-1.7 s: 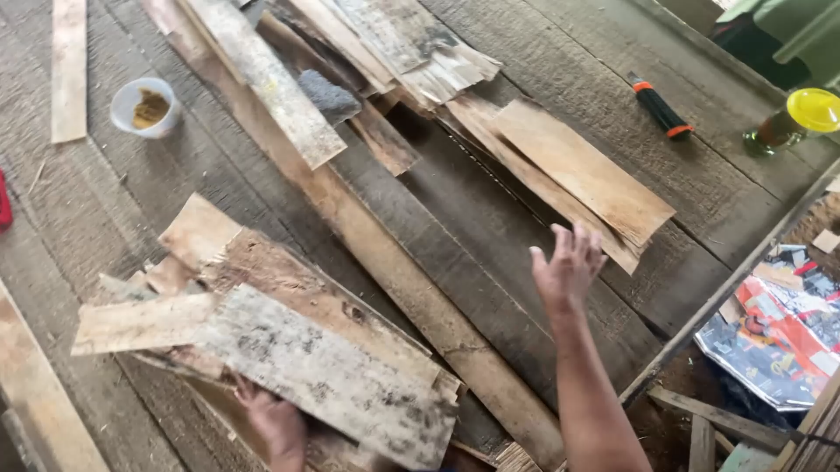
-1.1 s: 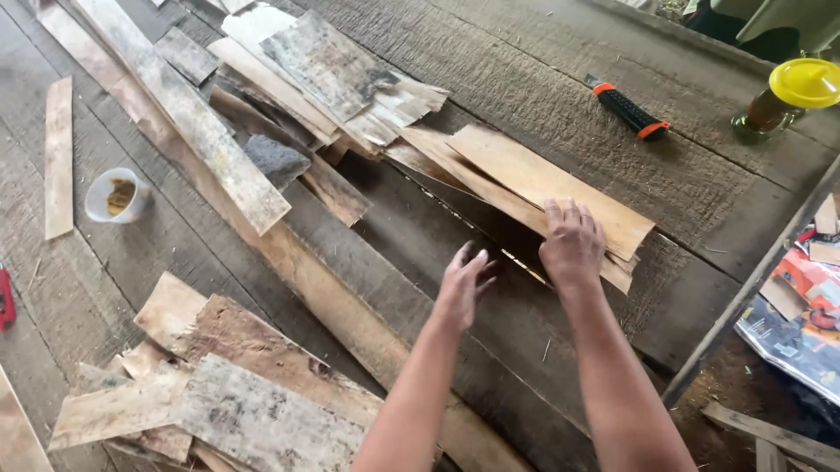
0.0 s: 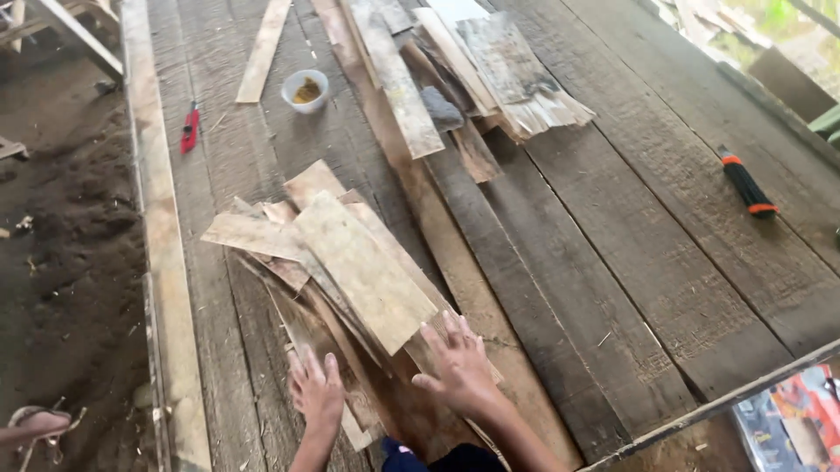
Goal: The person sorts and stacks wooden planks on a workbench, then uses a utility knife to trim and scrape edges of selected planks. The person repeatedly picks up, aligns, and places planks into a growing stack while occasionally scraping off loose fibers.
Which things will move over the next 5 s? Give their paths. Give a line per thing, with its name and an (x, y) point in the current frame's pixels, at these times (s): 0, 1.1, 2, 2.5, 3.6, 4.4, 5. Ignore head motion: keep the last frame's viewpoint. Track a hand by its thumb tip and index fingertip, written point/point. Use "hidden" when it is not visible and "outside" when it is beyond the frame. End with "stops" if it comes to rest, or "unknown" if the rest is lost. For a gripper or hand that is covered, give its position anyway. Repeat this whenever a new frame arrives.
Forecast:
cream veneer sheet: (365, 271) (365, 271) (365, 271) (365, 271) (365, 271) (279, 259) (212, 306)
long tan veneer sheet: (407, 269) (407, 269) (407, 269) (407, 269) (407, 269) (407, 269) (353, 277)
left hand: (331, 356)/(305, 346) (331, 400)/(306, 370) outside outside (143, 393)/(164, 392) (251, 213)/(273, 211) (218, 278)/(226, 280)
right hand: (414, 381)/(424, 324) (332, 442)/(328, 429) outside outside/(282, 452) (259, 431)/(292, 438) (312, 341)/(321, 347) (320, 272)/(345, 253)

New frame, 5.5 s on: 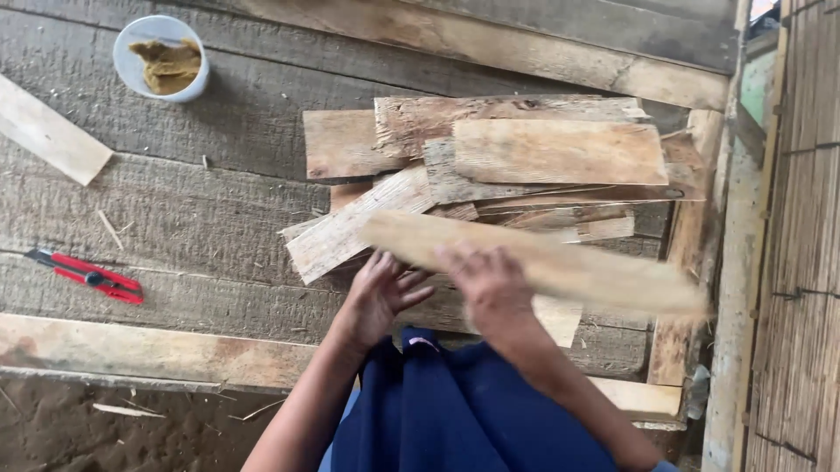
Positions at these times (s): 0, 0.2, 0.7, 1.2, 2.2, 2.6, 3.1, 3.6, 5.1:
long tan veneer sheet: (535, 262) (486, 293) (483, 297) (498, 299) (498, 299) hidden hidden hidden hidden
orange-tan veneer sheet: (559, 152) (559, 152) (559, 153) (606, 144) (556, 228) hidden hidden hidden hidden
grey mottled veneer sheet: (449, 173) (449, 173) (449, 173) (472, 185) (419, 270) hidden hidden hidden hidden
rough reddish-brown veneer sheet: (499, 113) (499, 113) (499, 113) (499, 113) (509, 113) (518, 282) (504, 297) stops
long wide tan veneer sheet: (341, 144) (341, 144) (341, 144) (341, 144) (341, 144) (341, 144) (341, 144) (488, 136) (533, 182)
short pale veneer strip: (357, 226) (357, 226) (357, 226) (357, 226) (357, 226) (357, 226) (365, 211) (355, 201) (355, 201)
long knotted veneer strip: hidden hidden hidden hidden (586, 175) (586, 175) (583, 195) (579, 205) (579, 205)
left hand: (392, 257)/(400, 235) (398, 290)/(402, 280) (413, 254)/(418, 256) (459, 185)/(456, 191) (389, 130)/(384, 146) (399, 279)/(403, 277) (381, 204)/(368, 178) (383, 155)/(383, 136) (461, 145)/(492, 133)
right hand: (473, 292)/(440, 253) (477, 227)/(478, 201) (503, 202)/(507, 149) (543, 199)/(519, 152) (510, 244)/(510, 218) (544, 223)/(566, 189) (465, 198)/(471, 180) (499, 184)/(521, 144) (560, 188)/(565, 188)

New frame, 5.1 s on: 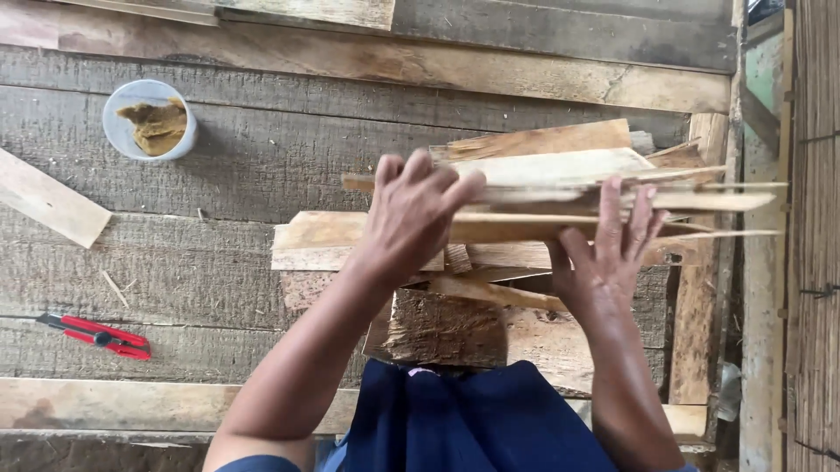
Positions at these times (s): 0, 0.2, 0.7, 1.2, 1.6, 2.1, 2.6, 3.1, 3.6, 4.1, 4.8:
long wide tan veneer sheet: (525, 227) (535, 299) (463, 355) (472, 364) (474, 361) (310, 392) (310, 392) (310, 392) (310, 392) (354, 378) (334, 401)
whitish veneer sheet: (551, 168) (551, 168) (551, 168) (536, 182) (575, 195) (504, 336) (497, 331) (500, 331) (440, 385) hidden hidden
dark mould-stained veneer plank: hidden hidden hidden hidden (434, 163) (434, 163) (444, 133) (489, 119) (557, 339) (547, 371) (567, 388)
short orange veneer sheet: (538, 139) (538, 139) (538, 139) (538, 139) (538, 139) (539, 155) (538, 137) (517, 84) hidden hidden hidden
left hand: (448, 193)/(477, 182) (415, 300)/(471, 265) (435, 335)/(425, 303) (431, 350)/(426, 327) (437, 332)/(432, 309) (451, 342)/(441, 313) (449, 340)/(437, 314) (451, 339)/(438, 315) (446, 283)/(438, 314) (462, 379)/(461, 330) (460, 379)/(464, 312)
right hand: (556, 225)/(562, 226) (575, 295)/(580, 288) (524, 269)/(530, 252) (525, 223)/(498, 185) (554, 172)/(542, 162) (474, 212)/(489, 160) (485, 161)/(475, 142) (537, 123)/(529, 103) (475, 318)/(446, 297) (530, 362)/(521, 319) (513, 362)/(517, 316)

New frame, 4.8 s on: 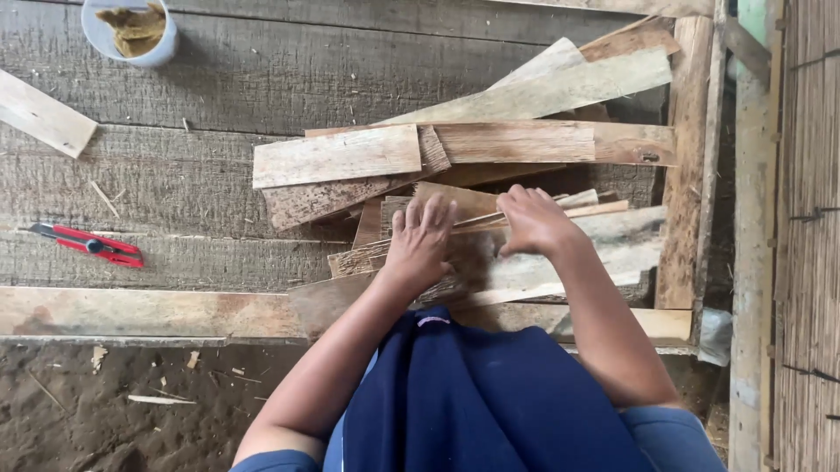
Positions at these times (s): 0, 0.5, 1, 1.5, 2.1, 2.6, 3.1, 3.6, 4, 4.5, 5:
long wide tan veneer sheet: (328, 304) (337, 315) (338, 290) (343, 292) (311, 233) (227, 183) (201, 243) (179, 273) (190, 266) (189, 256) (192, 265)
short pale veneer strip: (336, 156) (336, 156) (336, 156) (336, 156) (336, 156) (336, 156) (336, 156) (320, 123) (323, 109) stops
whitish veneer sheet: hidden hidden hidden (400, 272) (362, 246) (320, 218) (276, 256) (259, 271) (268, 269) (268, 263) (273, 269)
dark mould-stained veneer plank: (551, 256) (553, 283) (534, 260) (514, 262) (500, 276) (422, 280) (407, 283) (395, 285) (403, 279) (407, 277) (411, 280)
long greenish veneer strip: (538, 93) (538, 93) (538, 93) (538, 93) (538, 93) (538, 93) (538, 93) (548, 42) (536, 11) stops
long knotted veneer strip: (551, 142) (551, 142) (551, 142) (551, 142) (551, 142) (551, 142) (551, 142) (557, 59) (526, 53) stops
speckled brown veneer strip: (335, 199) (335, 199) (335, 199) (335, 199) (335, 199) (335, 199) (335, 199) (338, 138) (352, 126) stops
left hand: (450, 272)/(452, 205) (445, 292)/(458, 260) (454, 282)/(457, 261) (456, 317)/(448, 322) (457, 316)/(454, 319) (405, 291)/(411, 286) (381, 305)/(394, 289) (370, 311)/(377, 310) (373, 309)/(387, 299) stops
right hand: (503, 261)/(506, 218) (523, 294)/(520, 268) (501, 266)/(489, 211) (493, 276)/(489, 222) (491, 261)/(479, 223) (433, 292)/(423, 218) (446, 219)/(428, 156) (459, 123)/(441, 87) (469, 122)/(476, 106) (467, 136)/(466, 125) (478, 127)/(465, 110)

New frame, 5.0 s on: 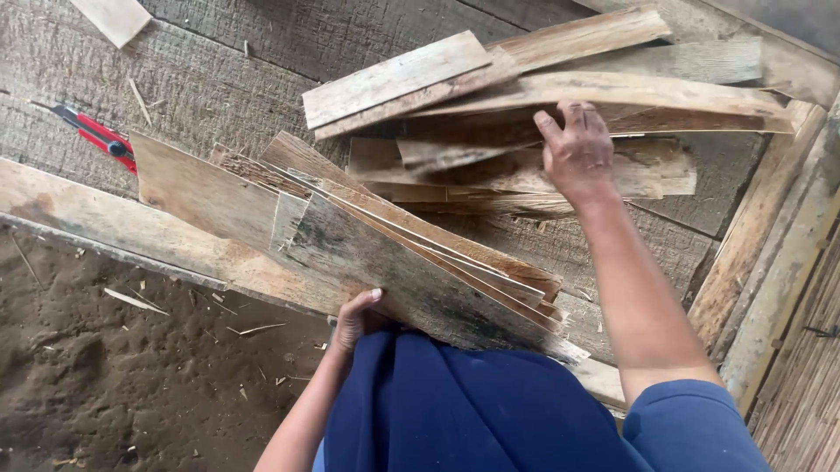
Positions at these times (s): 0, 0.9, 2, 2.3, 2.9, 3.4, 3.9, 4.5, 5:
red utility knife: (104, 139) (104, 139) (104, 139) (104, 139) (104, 139) (104, 139) (104, 139) (107, 131) outside
narrow pale veneer strip: (112, 17) (112, 17) (112, 17) (112, 17) outside outside (463, 82) (463, 82) hidden
long wide tan veneer sheet: (203, 191) (203, 196) (101, 232) outside outside outside outside outside outside
dark mould-stained veneer plank: (424, 278) (421, 277) (337, 303) (224, 336) (37, 320) (51, 298) (95, 296) outside outside
left hand: (375, 294)/(387, 290) (377, 295)/(381, 289) (325, 318)/(323, 286) (203, 340)/(231, 300) outside/(48, 312) outside/(40, 282) (23, 304)/(53, 293) outside outside
right hand: (546, 146)/(541, 124) (560, 130)/(546, 116) (385, 317)/(358, 246) (248, 342)/(220, 268) (137, 54)/(152, 15) (226, 48)/(229, 30) (414, 132)/(407, 120) (103, 150)/(106, 123) outside

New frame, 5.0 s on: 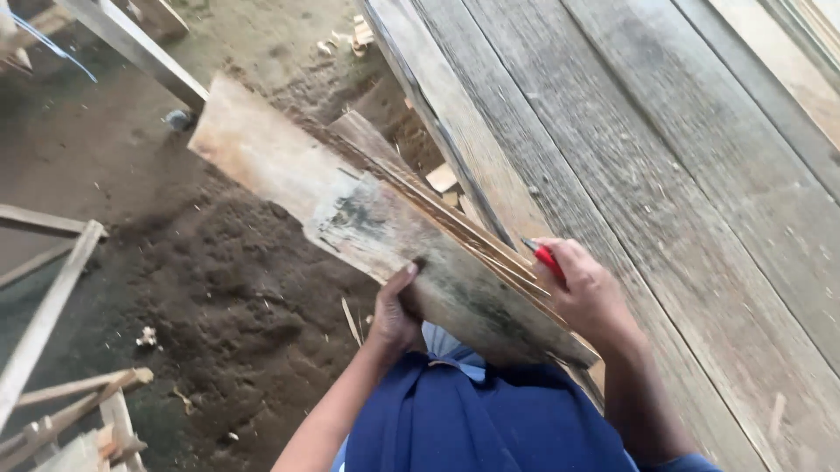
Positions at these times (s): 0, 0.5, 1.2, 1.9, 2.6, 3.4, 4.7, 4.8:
red utility knife: (547, 260) (549, 84) (566, 86) (566, 86) (566, 86) hidden hidden hidden
long wide tan veneer sheet: (256, 144) outside outside outside outside outside hidden hidden
dark mould-stained veneer plank: (446, 273) (433, 87) outside outside outside outside outside outside
left hand: (416, 267)/(422, 258) (403, 63)/(409, 78) outside outside outside outside stops
right hand: (540, 267)/(538, 246) (546, 92)/(552, 76) outside outside/(517, 10) outside outside outside outside

